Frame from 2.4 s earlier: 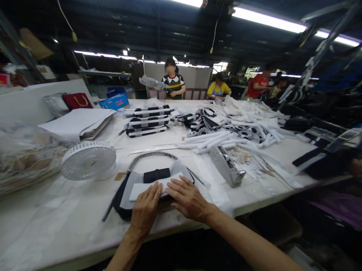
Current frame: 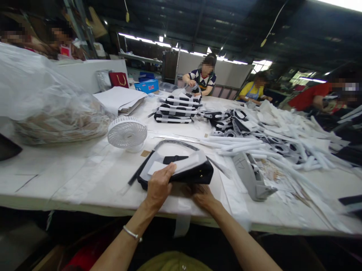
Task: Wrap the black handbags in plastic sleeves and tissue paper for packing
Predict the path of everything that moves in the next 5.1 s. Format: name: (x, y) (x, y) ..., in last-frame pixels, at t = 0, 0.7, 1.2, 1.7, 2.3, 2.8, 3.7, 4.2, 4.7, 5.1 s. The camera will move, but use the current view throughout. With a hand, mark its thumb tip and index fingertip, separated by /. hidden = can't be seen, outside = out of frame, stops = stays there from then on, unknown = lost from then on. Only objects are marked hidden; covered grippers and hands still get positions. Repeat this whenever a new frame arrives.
black handbag with white padding: (175, 169) (179, 176) stops
white tissue paper strip: (184, 207) (194, 156) (191, 155) (198, 152) (198, 164) (197, 159) (194, 162) (196, 161) (189, 159) (195, 155)
left hand: (165, 180)/(175, 165) (179, 186)/(185, 177) (179, 186)/(185, 177) (178, 185)/(184, 176) (178, 185)/(188, 178) stops
right hand: (185, 188)/(184, 177) (193, 157)/(192, 161) (187, 158)/(192, 151) (195, 147)/(196, 149) (198, 173)/(194, 161) (196, 164)/(194, 156) (194, 160)/(189, 159) (192, 160)/(190, 157) (183, 158)/(184, 153) (191, 153)/(191, 153)

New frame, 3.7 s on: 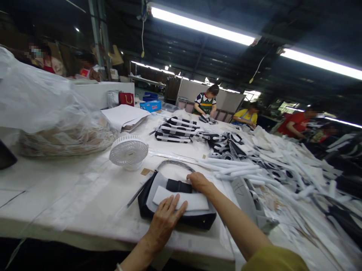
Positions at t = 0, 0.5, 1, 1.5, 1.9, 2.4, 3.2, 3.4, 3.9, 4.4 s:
white tissue paper strip: (193, 185) (195, 184) (187, 181) (194, 177) (196, 187) (193, 196) (194, 196) (194, 196) (194, 196) (194, 191)
left hand: (176, 211)/(186, 202) (176, 212)/(186, 203) (177, 212)/(186, 203) (177, 212)/(186, 203) (174, 212)/(186, 204) (176, 220)/(186, 206) (183, 230)/(194, 212) (183, 220)/(194, 212) (179, 214)/(194, 205) (180, 209)/(196, 200)
right hand: (193, 182)/(187, 181) (190, 183)/(188, 179) (182, 179)/(183, 175) (190, 175)/(190, 175) (198, 189)/(195, 191) (190, 214)/(186, 206) (192, 256)/(185, 254) (172, 266)/(163, 258) (176, 242)/(173, 246) (175, 248)/(168, 236)

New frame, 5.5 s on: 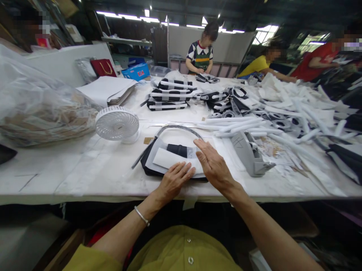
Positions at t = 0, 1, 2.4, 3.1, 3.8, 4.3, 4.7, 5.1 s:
white tissue paper strip: (192, 155) (192, 155) (192, 155) (192, 155) (192, 155) (190, 196) (187, 200) (192, 179)
left hand: (183, 177)/(194, 170) (187, 173)/(190, 173) (180, 159)/(183, 154) (183, 172)/(193, 166) (187, 182)/(194, 174) (186, 180)/(192, 173) (186, 180)/(192, 174) (183, 179)/(189, 172)
right hand: (197, 155)/(193, 143) (194, 161)/(193, 152) (188, 165)/(192, 151) (190, 166)/(191, 152) (202, 202)/(192, 198) (195, 195)/(184, 195) (190, 201)/(182, 201) (195, 176)/(187, 174)

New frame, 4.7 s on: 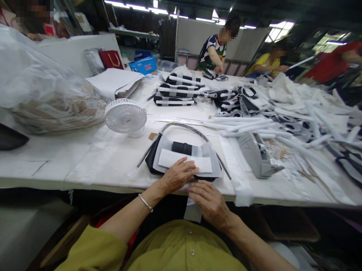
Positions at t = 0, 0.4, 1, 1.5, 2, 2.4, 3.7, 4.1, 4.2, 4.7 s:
white tissue paper strip: (194, 196) (199, 176) (198, 161) (197, 158) stops
left hand: (192, 176)/(198, 171) (190, 175)/(196, 169) (193, 166)/(194, 158) (193, 169)/(198, 167) (203, 178)/(202, 166) stops
right hand: (197, 197)/(188, 196) (203, 173)/(194, 171) (194, 158)/(196, 163) (195, 155)/(199, 158) (199, 146)/(201, 147) (283, 157)/(280, 161) (280, 179)/(284, 186) (205, 160)/(207, 161) (201, 158)/(202, 158) (193, 151)/(194, 143)

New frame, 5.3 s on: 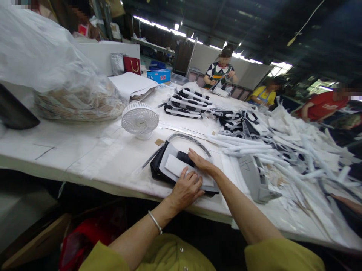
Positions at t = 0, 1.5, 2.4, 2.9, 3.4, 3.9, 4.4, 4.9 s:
black handbag with white padding: (184, 169) (191, 172) (192, 170) (192, 169) (192, 166) (193, 167) (191, 164) (190, 164)
white tissue paper strip: (200, 170) (208, 171) (212, 171) (217, 174) (216, 169) (211, 171) (209, 166) (206, 167)
left hand: (203, 192)/(202, 179) (183, 181)/(188, 173) (177, 188)/(191, 180) (181, 179)/(189, 175) (181, 173)/(188, 169) (170, 173)/(181, 168) (168, 172)/(178, 165) (167, 172)/(176, 164)
right hand: (189, 152)/(188, 147) (199, 182)/(194, 168) (194, 189)/(190, 175) (188, 182)/(189, 170) (189, 172)/(186, 168) (247, 197)/(244, 197) (235, 197)/(237, 202) (244, 190)/(245, 198)

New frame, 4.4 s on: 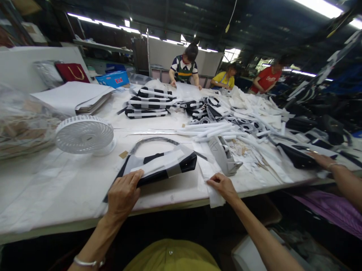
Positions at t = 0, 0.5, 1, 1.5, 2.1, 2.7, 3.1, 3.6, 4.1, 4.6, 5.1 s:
black handbag with white padding: (159, 166) (160, 165) (158, 156) (163, 156) (171, 171) (181, 170) stops
white tissue paper strip: (173, 163) (168, 165) (153, 155) (147, 156) (159, 167) hidden hidden hidden (177, 165) stops
white tissue paper strip: (212, 183) (213, 180) (170, 202) (159, 196) (152, 200) (158, 150) (157, 148) (155, 145) (157, 166) (160, 168) (160, 168)
left hand: (133, 184)/(142, 172) (131, 184)/(140, 172) (128, 175)/(129, 167) (126, 180)/(130, 170) (148, 182)/(152, 177) (170, 181)/(171, 176) (169, 183)/(171, 176) (167, 184)/(171, 178) (166, 185)/(170, 179) (157, 189)/(163, 180) (159, 187)/(159, 174)
right hand: (208, 180)/(212, 183) (213, 172)/(215, 178) (171, 190)/(171, 194) (151, 173)/(151, 162) (178, 191)/(168, 188) (158, 154)/(160, 143) unknown

